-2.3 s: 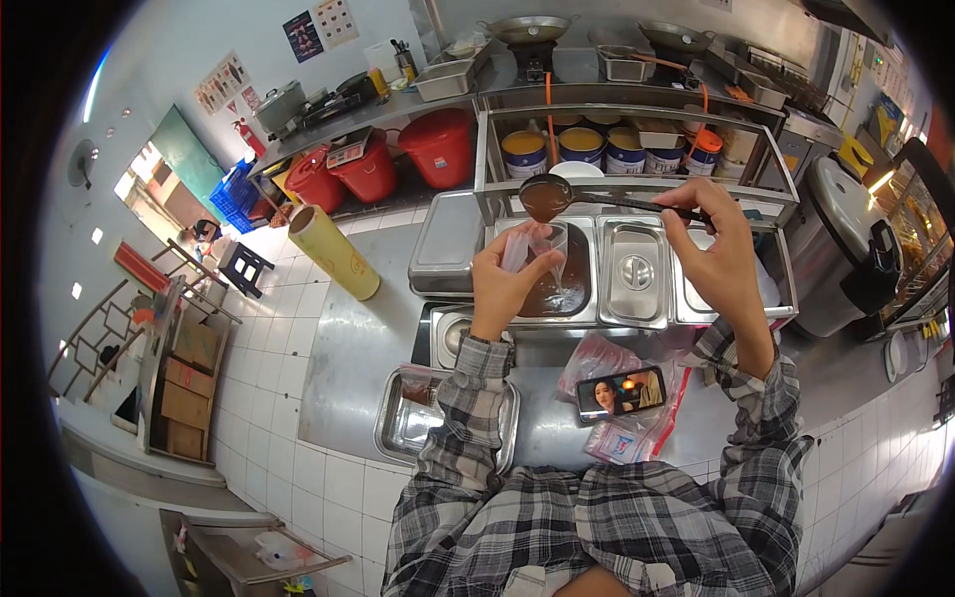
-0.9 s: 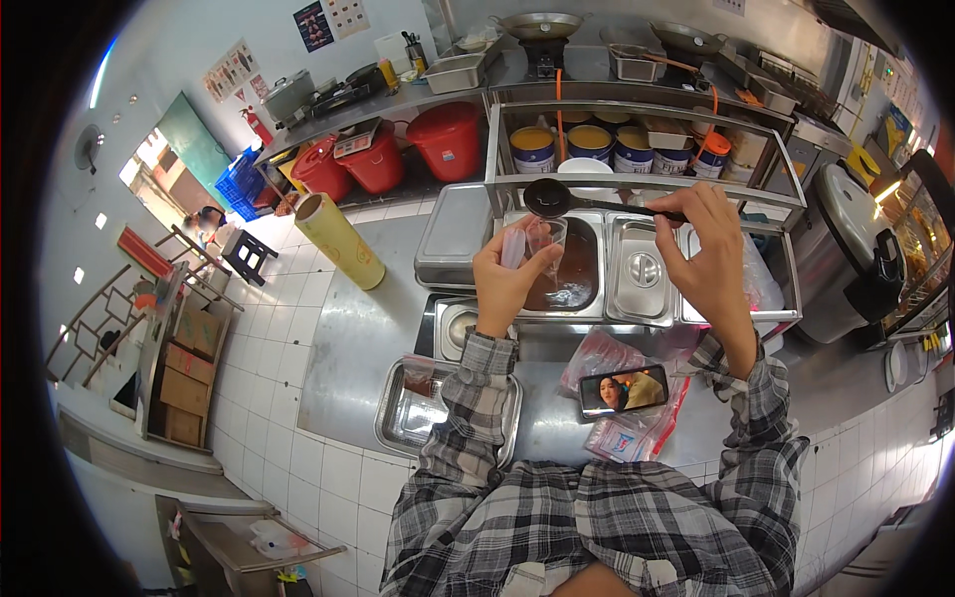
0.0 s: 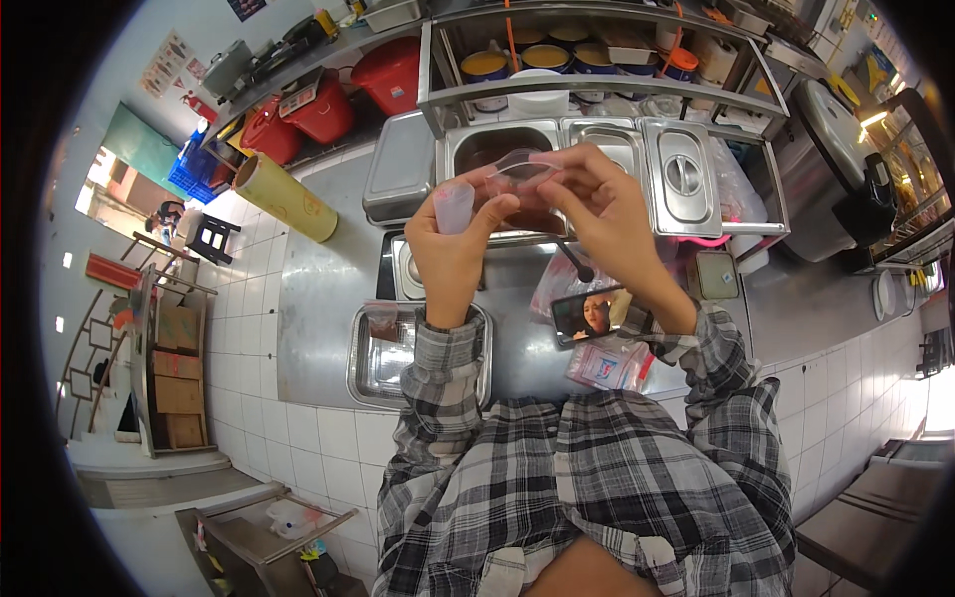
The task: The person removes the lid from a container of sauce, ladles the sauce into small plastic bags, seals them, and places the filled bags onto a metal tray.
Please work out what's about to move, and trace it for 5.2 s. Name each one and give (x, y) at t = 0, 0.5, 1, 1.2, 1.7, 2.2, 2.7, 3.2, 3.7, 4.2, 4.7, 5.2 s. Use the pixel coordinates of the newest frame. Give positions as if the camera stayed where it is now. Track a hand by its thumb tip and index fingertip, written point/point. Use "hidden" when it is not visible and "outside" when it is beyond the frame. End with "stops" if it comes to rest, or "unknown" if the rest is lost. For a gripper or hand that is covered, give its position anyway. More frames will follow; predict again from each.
bunch of empty clear plastic bags: (454, 207) (490, 252) (499, 312) (485, 344) (381, 358) (367, 313) (471, 341) (478, 344) (462, 349) (478, 353) (486, 341) (485, 353)
small clear zip bag: (522, 185) (566, 242) (542, 308) (520, 342) (404, 369) (393, 329) (385, 332) stops
left hand: (509, 192)/(491, 167) (537, 235)/(538, 229) (537, 302)/(532, 302) (513, 333)/(510, 337) (406, 356)/(405, 356) (369, 289)/(382, 295) (450, 320)/(467, 324) (491, 331)/(497, 349) (495, 339)/(477, 343) (509, 346)/(507, 347) (508, 338)/(484, 335) (515, 369)/(504, 325)
right hand: (543, 188)/(539, 162) (601, 222)/(609, 191) (558, 312)/(563, 274) (528, 340)/(530, 302) (495, 399)/(486, 328) (498, 375)/(493, 343) (518, 334)/(528, 305) (520, 337)/(533, 300) (522, 346)/(532, 315) (513, 354)/(509, 324) (524, 348)/(508, 316) (516, 364)/(503, 311)

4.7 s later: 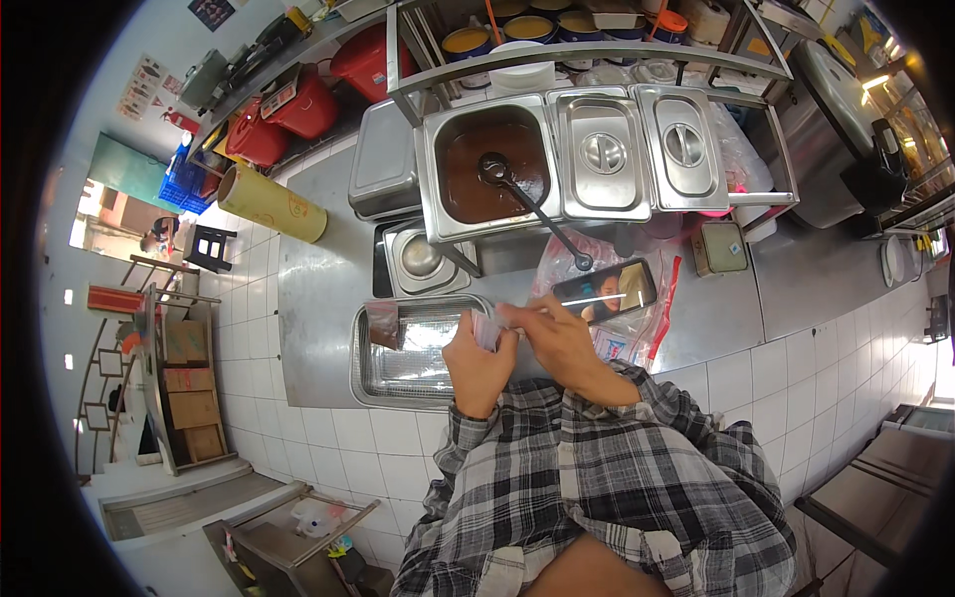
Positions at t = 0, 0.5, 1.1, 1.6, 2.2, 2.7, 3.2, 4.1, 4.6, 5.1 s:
black long-handled ladle: (534, 207) (534, 207) (534, 190) (532, 198) (525, 152) (539, 82) (537, 84) (532, 102) (549, 136) (529, 209)
bunch of empty clear plastic bags: (485, 330) (485, 343) (460, 338) (433, 318) (400, 252) (443, 164) (441, 158) (436, 162) (432, 195) (428, 304)
small clear zip bag: (504, 319) (507, 333) (484, 333) (464, 304) (422, 237) (481, 145) (486, 147) (480, 150) (469, 170) (484, 286)
left hand: (508, 325)/(483, 324) (518, 356)/(503, 312) (509, 351)/(486, 307) (487, 324)/(455, 279) (445, 235)/(413, 209) (500, 151)/(466, 127) (493, 139)/(464, 115) (489, 142)/(454, 116) (492, 168)/(450, 139) (475, 287)/(460, 268)
right hand: (525, 333)/(506, 303) (517, 352)/(498, 300) (572, 220)/(560, 201) (556, 207)/(553, 198) (572, 175)/(568, 162) (612, 109)/(610, 93) (622, 117)/(607, 98) (611, 121)/(593, 106) (601, 154)/(595, 121) (508, 282)/(508, 244)

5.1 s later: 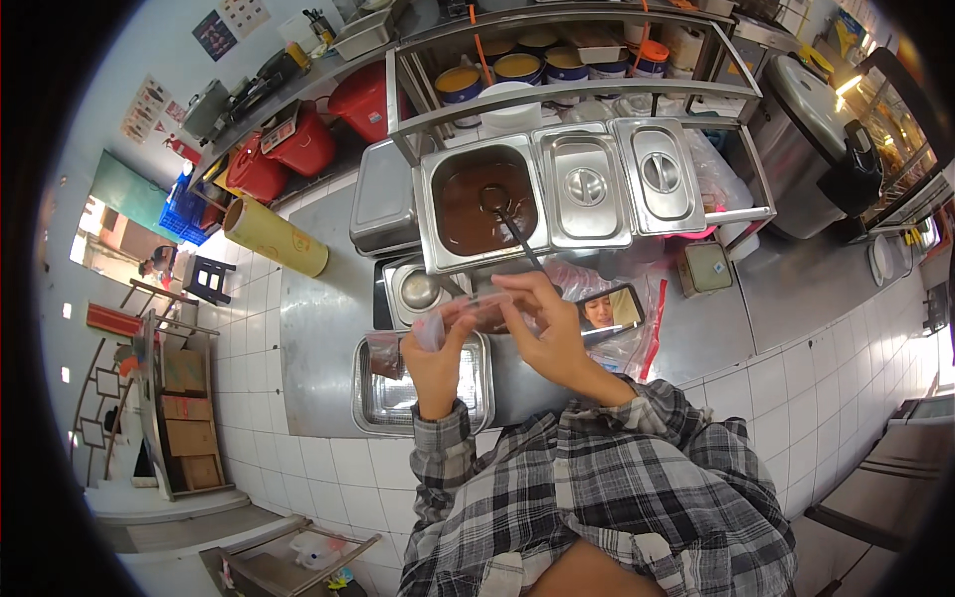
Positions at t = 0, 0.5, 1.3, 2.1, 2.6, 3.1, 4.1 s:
bunch of empty clear plastic bags: (428, 331) (429, 362) (445, 376) (440, 350) (466, 349) (467, 353) (478, 377)
small clear zip bag: (480, 313) (478, 349) (466, 364) (465, 346) hidden hidden hidden
small clear zip bag: hidden hidden hidden hidden (494, 344) (482, 336) (505, 363)
left hand: (472, 315)/(458, 297) (462, 343)/(459, 342) (465, 360)/(461, 359) (448, 337)/(452, 319) (476, 333)/(489, 321) (469, 343)/(494, 343) (503, 367)/(492, 363)
right hand: (503, 309)/(502, 273) (502, 333)/(506, 297) (471, 361)/(462, 333) (467, 366)/(466, 333) (503, 335)/(502, 319) (489, 365)/(475, 341) (497, 368)/(497, 330)

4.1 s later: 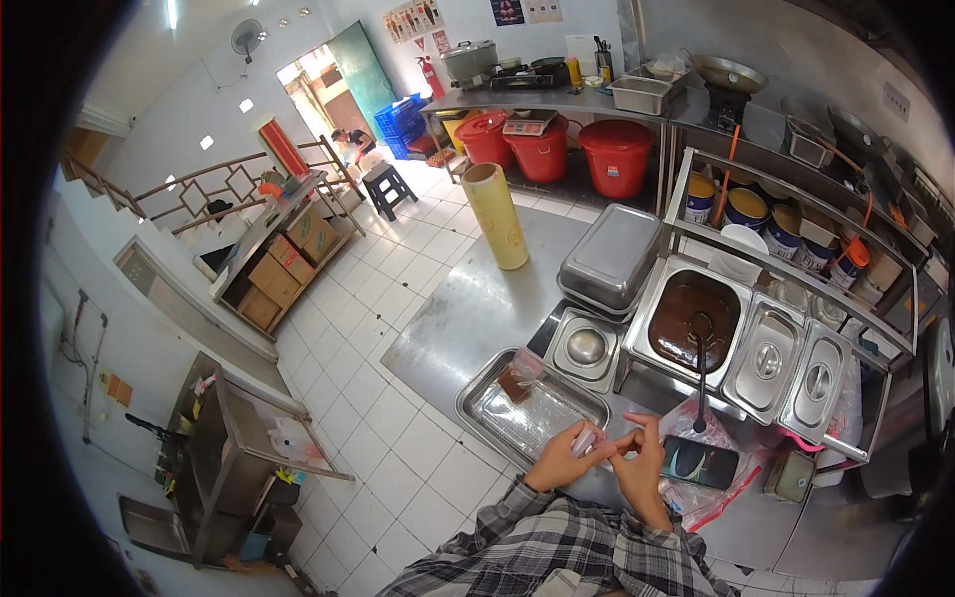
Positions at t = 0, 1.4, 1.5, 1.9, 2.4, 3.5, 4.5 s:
bunch of empty clear plastic bags: (583, 440) (595, 422) (598, 421) (603, 423) (605, 414) (586, 419) (577, 425)
small clear zip bag: (612, 445) (616, 426) (629, 418) (617, 432) (618, 436) (613, 434) (600, 430)
left hand: (608, 446)/(601, 438) (614, 427)/(607, 407) (617, 424)/(603, 413) (618, 429)/(604, 423) (619, 421)/(611, 419) (614, 457)/(624, 415) (608, 453)/(607, 408)
right hand: (603, 444)/(626, 417) (616, 440)/(621, 412) (625, 440)/(637, 407) (621, 442)/(632, 407) (619, 440)/(638, 392) (626, 442)/(649, 394) (680, 414)/(702, 383)

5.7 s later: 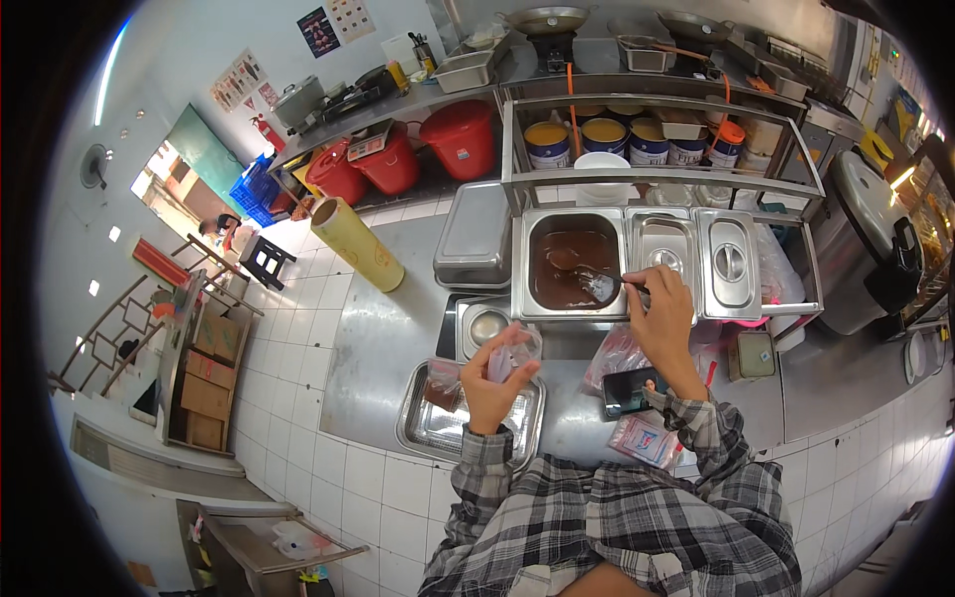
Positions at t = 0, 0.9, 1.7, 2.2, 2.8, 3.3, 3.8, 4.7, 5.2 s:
black long-handled ladle: (604, 275) (635, 201) (624, 197) (617, 212) (620, 214) (605, 289) (598, 309) stops
bunch of empty clear plastic bags: (500, 363) (543, 253) (540, 250) (533, 255) (530, 270) (518, 310) (507, 366) (460, 414) (432, 430)
small clear zip bag: (524, 348) (571, 242) (567, 238) (558, 240) (553, 258) (545, 296) (549, 360) (502, 407) (456, 423)
left hand: (538, 363)/(514, 323) (579, 243)/(559, 214) (569, 235)/(551, 206) (558, 236)/(538, 208) (558, 256)/(534, 222) (541, 298)/(509, 252) (526, 361)/(524, 313) (478, 393)/(479, 397) (443, 422)/(441, 418)
right hand: (630, 287)/(632, 280) (678, 220)/(680, 212) (678, 220)/(679, 208) (675, 232)/(672, 218) (663, 234)/(664, 222) (608, 293)/(607, 262) (564, 345)/(571, 296) (506, 388)/(503, 360) (453, 422)/(444, 403)

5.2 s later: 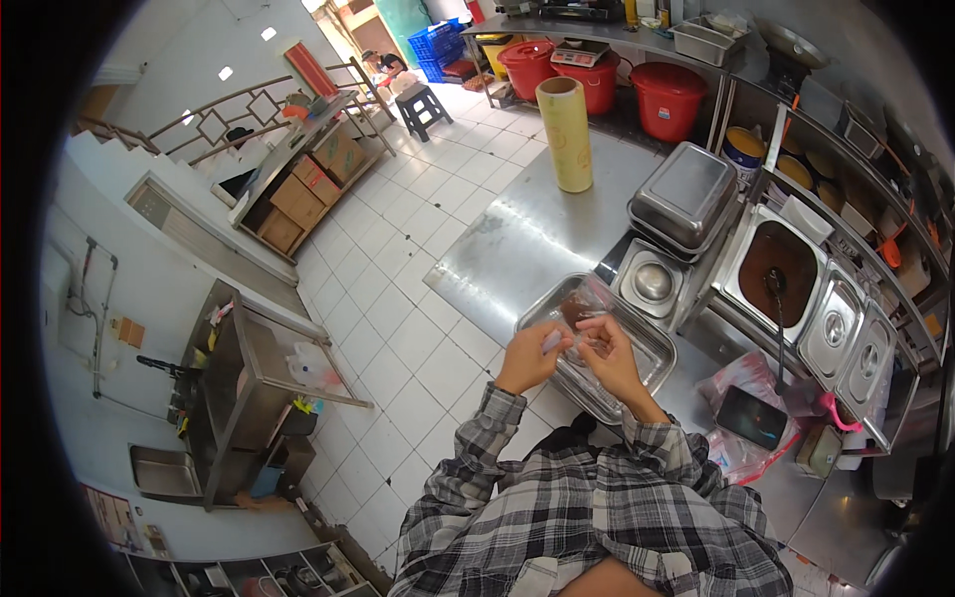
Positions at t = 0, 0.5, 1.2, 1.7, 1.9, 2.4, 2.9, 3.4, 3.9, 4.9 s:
bunch of empty clear plastic bags: (551, 342) (555, 318) (571, 269) (637, 341) (658, 356) (653, 371) (645, 358) (627, 346) (656, 373) (657, 383)
small clear zip bag: (579, 348) (569, 325) (583, 306) stops
small clear zip bag: hidden hidden hidden hidden hidden (689, 364) (669, 376) (663, 378) (691, 367) (676, 387)
left hand: (566, 340)/(566, 334) (559, 322)/(557, 316) (586, 266)/(577, 256) (654, 308)/(659, 312) (667, 315)/(675, 325) (674, 346)/(676, 336) (668, 352)/(671, 355) (657, 340)/(649, 333) (684, 383)/(673, 376) (673, 395)/(669, 388)
right hand: (577, 345)/(581, 323) (565, 326)/(569, 309) (618, 342)/(627, 327) (644, 350)/(673, 331) (655, 366)/(687, 345) (695, 379)/(711, 367) (671, 391)/(682, 369) (675, 381)/(686, 366) (676, 376)/(694, 356) (686, 393)/(680, 371)

